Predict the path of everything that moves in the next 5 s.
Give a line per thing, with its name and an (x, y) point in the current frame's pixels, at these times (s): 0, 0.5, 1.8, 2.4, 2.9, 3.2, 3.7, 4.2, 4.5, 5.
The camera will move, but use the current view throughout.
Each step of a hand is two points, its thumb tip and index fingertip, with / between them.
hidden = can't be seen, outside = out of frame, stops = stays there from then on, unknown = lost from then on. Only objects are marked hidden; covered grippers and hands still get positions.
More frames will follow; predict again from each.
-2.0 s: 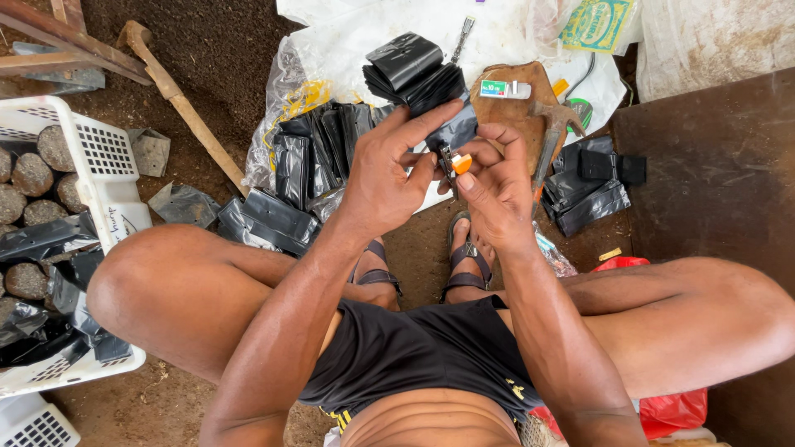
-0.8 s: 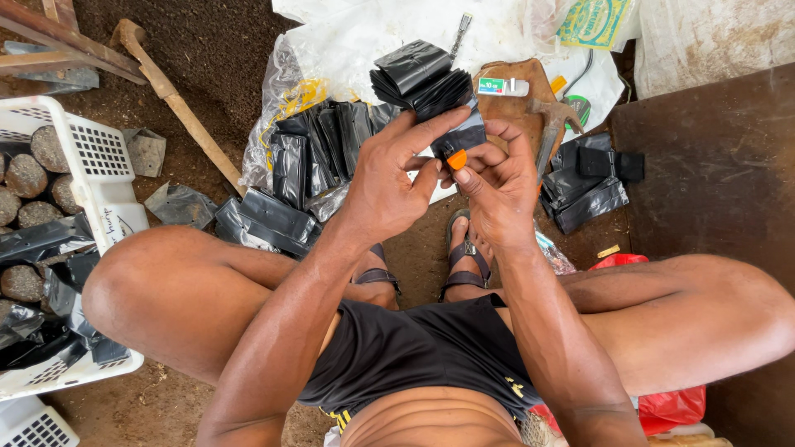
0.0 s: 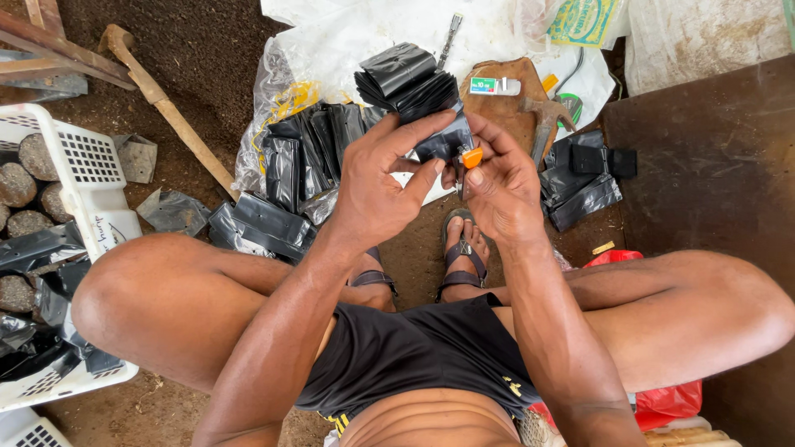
stack of folded black plastic bags: (420, 97) (424, 100) (425, 101) (422, 111) (429, 132) (430, 136) (431, 139) (431, 140) (432, 141) (428, 124)
small orange and metal stapler: (470, 160) (472, 168) (474, 173) (509, 173) (504, 168) (503, 168) (505, 171) (505, 161) (507, 155) (502, 162)
left hand: (436, 163)/(450, 111) (435, 168)/(458, 122) (441, 172)/(455, 117) (446, 161)/(450, 120) (425, 144)/(408, 79) (418, 141)/(428, 104) (420, 142)/(437, 113) (417, 175)/(450, 118) (428, 191)/(450, 117) (420, 171)/(453, 113)
right hand: (472, 170)/(465, 117) (473, 177)/(477, 131) (470, 180)/(488, 136) (467, 158)/(465, 137) (452, 161)/(470, 154) (462, 154)/(468, 158) (467, 149)/(473, 156) (454, 157)/(473, 151) (466, 147)/(478, 151) (461, 152)/(471, 160)

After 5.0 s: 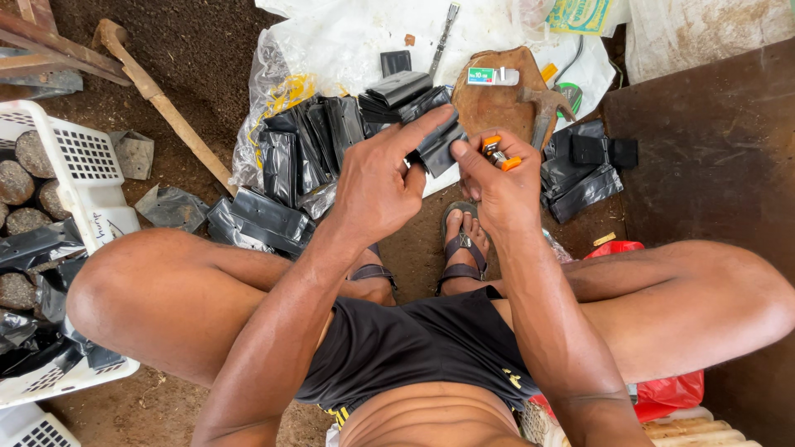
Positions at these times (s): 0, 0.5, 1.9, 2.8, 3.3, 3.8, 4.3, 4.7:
small orange and metal stapler: (498, 154) (503, 158) (456, 174) (469, 166) (470, 163) (469, 160) (506, 154) (503, 150)
left hand: (415, 164)/(447, 105) (428, 177)/(453, 104) (415, 152)/(458, 113) (416, 151)/(457, 114) (414, 152)/(457, 115) (421, 150)/(459, 115) (440, 145)/(445, 104) (425, 137)/(434, 100)
right hand: (457, 145)/(468, 152) (474, 146)/(485, 142) (467, 161)/(447, 158) (485, 150)/(457, 145) (485, 148)/(462, 143) (479, 149)/(463, 150) (456, 160)/(477, 137) (458, 146)/(471, 148)

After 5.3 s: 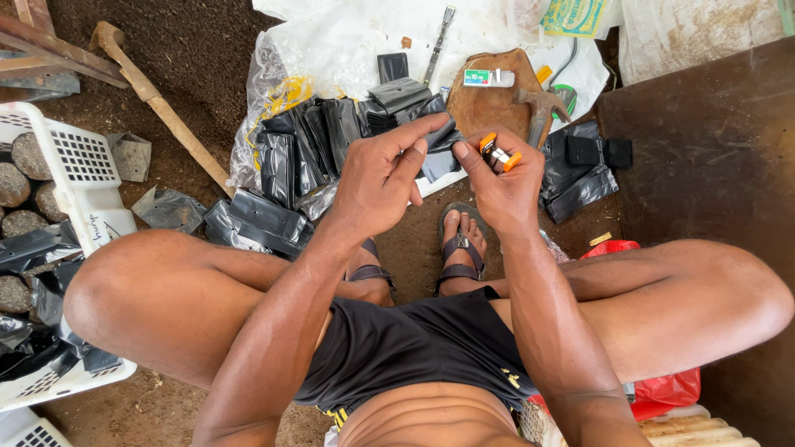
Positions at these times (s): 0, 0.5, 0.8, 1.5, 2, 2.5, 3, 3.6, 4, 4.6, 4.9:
stack of folded black plastic bags: (419, 117) (425, 116) (421, 108) (400, 91) (402, 94) (407, 99) (416, 107) stops
small orange and metal stapler: (498, 154) (508, 154) (505, 152) (438, 164) (440, 159) (446, 160) (440, 166) (442, 165) (465, 160) (465, 156) (487, 151)
left hand: (426, 144)/(443, 117) (429, 151)/(454, 117) (427, 143)/(450, 114) (412, 124)/(426, 90) (413, 124)/(427, 88) (416, 130)/(431, 98) (421, 137)/(438, 106) (428, 138)/(446, 107) (427, 140)/(443, 107) (432, 145)/(454, 113) (429, 140)/(449, 107)
right hand: (457, 148)/(464, 153) (466, 145)/(475, 153) (457, 154)/(475, 149) (452, 164)/(431, 152) (455, 158)/(436, 147) (458, 158)/(435, 150) (451, 162)/(436, 156) (449, 162)/(438, 151) (477, 152)/(452, 146) (475, 150)/(461, 145) (494, 158)/(467, 152)

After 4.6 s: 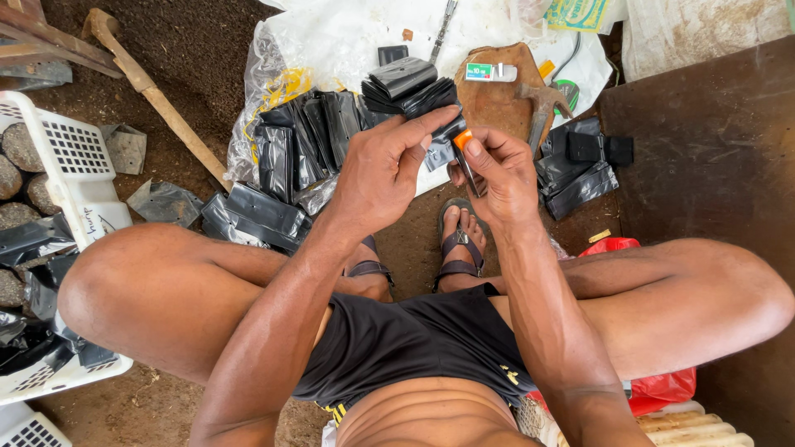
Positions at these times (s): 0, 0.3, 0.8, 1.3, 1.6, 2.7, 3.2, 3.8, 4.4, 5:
stack of folded black plastic bags: (419, 102) (417, 99) (427, 122) (421, 133) (411, 109) (394, 85) (411, 99) (403, 94) (415, 99) (419, 103)
small orange and metal stapler: (463, 150) (486, 144) (496, 147) (500, 160) (488, 167) (444, 159) stops
left hand: (430, 138)/(452, 105) (427, 133)/(447, 99) (429, 130)/(436, 104) (413, 126)/(432, 103) (419, 134)/(435, 103) (402, 121)/(421, 82) (414, 133)/(437, 103) (411, 129)/(433, 92) (423, 137)/(448, 105) (427, 138)/(451, 107)
right hand: (474, 144)/(459, 139) (492, 152)/(465, 146) (444, 156)/(466, 141) (457, 147)/(463, 147) (458, 144)/(470, 147) (470, 150)/(433, 142) (448, 155)/(425, 150) (458, 147)/(437, 146) (456, 146)/(433, 147) (448, 153)/(436, 148)

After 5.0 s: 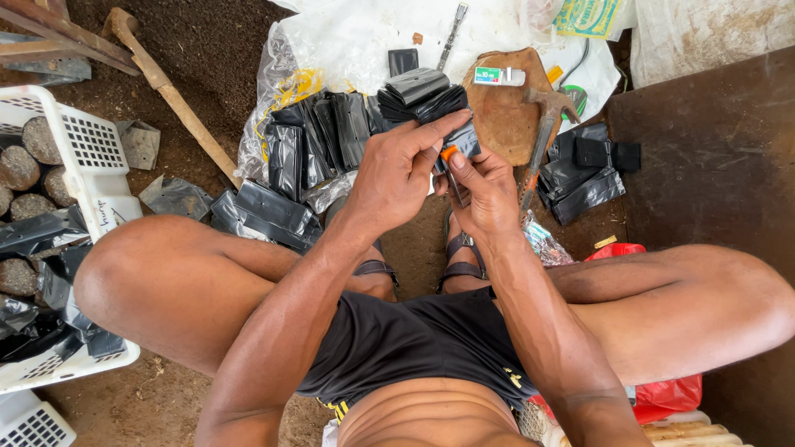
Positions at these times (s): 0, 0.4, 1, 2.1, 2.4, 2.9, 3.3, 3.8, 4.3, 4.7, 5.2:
stack of folded black plastic bags: (431, 107) (427, 106) (432, 105) (441, 131) (435, 135) (435, 126) (435, 134) (435, 135) (436, 139) (435, 134) (428, 134)
small orange and metal stapler: (451, 163) (470, 159) (472, 156) (514, 153) (509, 164) (512, 155) (503, 156) (493, 158) (498, 152) (503, 150) (456, 187)
left hand: (437, 142)/(462, 112) (434, 142)/(459, 110) (439, 145)/(469, 114) (429, 135)/(426, 87) (425, 132)/(435, 119) (437, 139)/(436, 109) (434, 139)/(432, 114) (436, 148)/(434, 124) (438, 151)/(437, 125) (438, 147)/(436, 121) (424, 137)/(423, 120)
right hand: (457, 157)/(445, 152) (483, 148)/(464, 148) (487, 147)/(472, 148) (465, 153)/(477, 154) (466, 151)/(474, 151) (476, 150)/(482, 151) (458, 151)/(468, 158) (458, 156)/(464, 159) (467, 144)/(465, 161) (465, 147)/(470, 161) (450, 183)/(440, 158)

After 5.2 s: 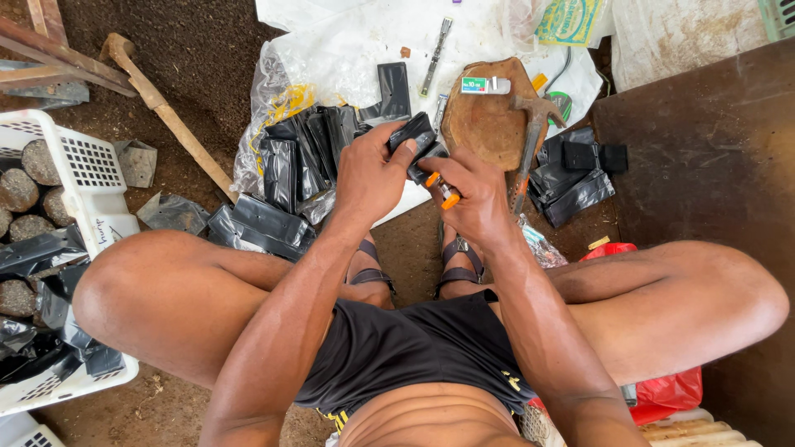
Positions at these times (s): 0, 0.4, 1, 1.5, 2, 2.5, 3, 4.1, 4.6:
stack of folded black plastic bags: (414, 140) (416, 139) (417, 146) (408, 118) (416, 120) (399, 105) (398, 108) (409, 119) (416, 122)
small orange and metal stapler: (442, 190) (450, 185) (445, 194) (459, 193) (480, 169) (433, 169) stops
left hand: (410, 144)/(408, 127) (420, 152)/(420, 130) (420, 152)/(429, 135) (418, 139)/(420, 111) (423, 142)/(426, 113) (407, 122)/(406, 92) (403, 125)/(402, 96) (417, 137)/(417, 109) (424, 139)/(426, 111)
right hand: (437, 186)/(425, 163) (439, 178)/(435, 164) (438, 188)/(429, 165) (432, 178)/(434, 173) (434, 166)/(441, 162) (459, 158)/(430, 151) (445, 161)/(430, 153) (437, 161)/(424, 159) (436, 164)/(428, 163)

